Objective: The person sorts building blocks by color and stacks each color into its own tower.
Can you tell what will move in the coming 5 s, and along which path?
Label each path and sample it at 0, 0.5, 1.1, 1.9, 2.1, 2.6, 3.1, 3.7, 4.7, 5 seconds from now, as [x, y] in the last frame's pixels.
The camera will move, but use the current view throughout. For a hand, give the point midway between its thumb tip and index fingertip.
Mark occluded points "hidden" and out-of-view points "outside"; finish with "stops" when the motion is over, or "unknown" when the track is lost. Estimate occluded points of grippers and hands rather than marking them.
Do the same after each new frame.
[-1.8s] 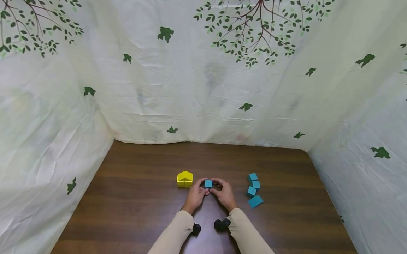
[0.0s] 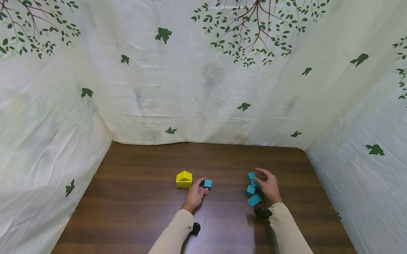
blue cube block: [252, 176] [252, 176] [252, 176] [253, 176] [256, 176] [258, 177] [259, 176] [241, 176] [218, 184] [216, 184]
right hand: [249, 174] [252, 176] [249, 177] [248, 176] [250, 176] [252, 178] [254, 176] [236, 176] [213, 184] [212, 183]

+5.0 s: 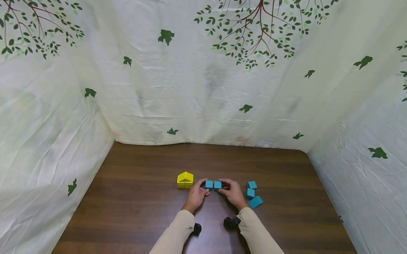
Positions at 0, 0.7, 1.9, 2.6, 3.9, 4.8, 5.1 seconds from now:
blue cube block: [252, 185] [252, 185] [252, 185] [252, 185] [252, 186] [247, 182] [237, 182]
right hand: [213, 185] [211, 184] [226, 181] [253, 185] [246, 185] [241, 181] [231, 181]

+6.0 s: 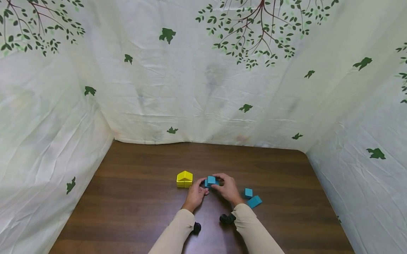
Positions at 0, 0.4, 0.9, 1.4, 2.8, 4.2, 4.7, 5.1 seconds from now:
blue cube block: [249, 193] [249, 193] [249, 193] [249, 193] [247, 192] [219, 181] stops
right hand: [206, 180] [204, 179] [203, 180] [214, 181] [242, 193] [214, 180] stops

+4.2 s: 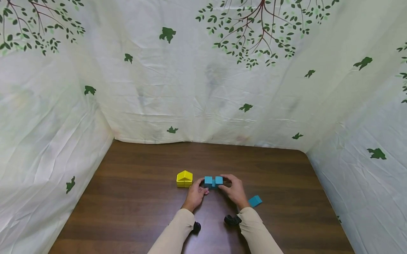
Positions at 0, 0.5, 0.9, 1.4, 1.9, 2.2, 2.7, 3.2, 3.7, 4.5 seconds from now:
blue triangular block: [255, 201] [255, 201] [255, 201] [255, 201] [255, 201] [254, 202] [253, 201] [250, 200] [235, 187] [212, 179]
right hand: [214, 180] [211, 180] [211, 180] [230, 185] [245, 199] [247, 200] [248, 201] [246, 200] [230, 188] [207, 177]

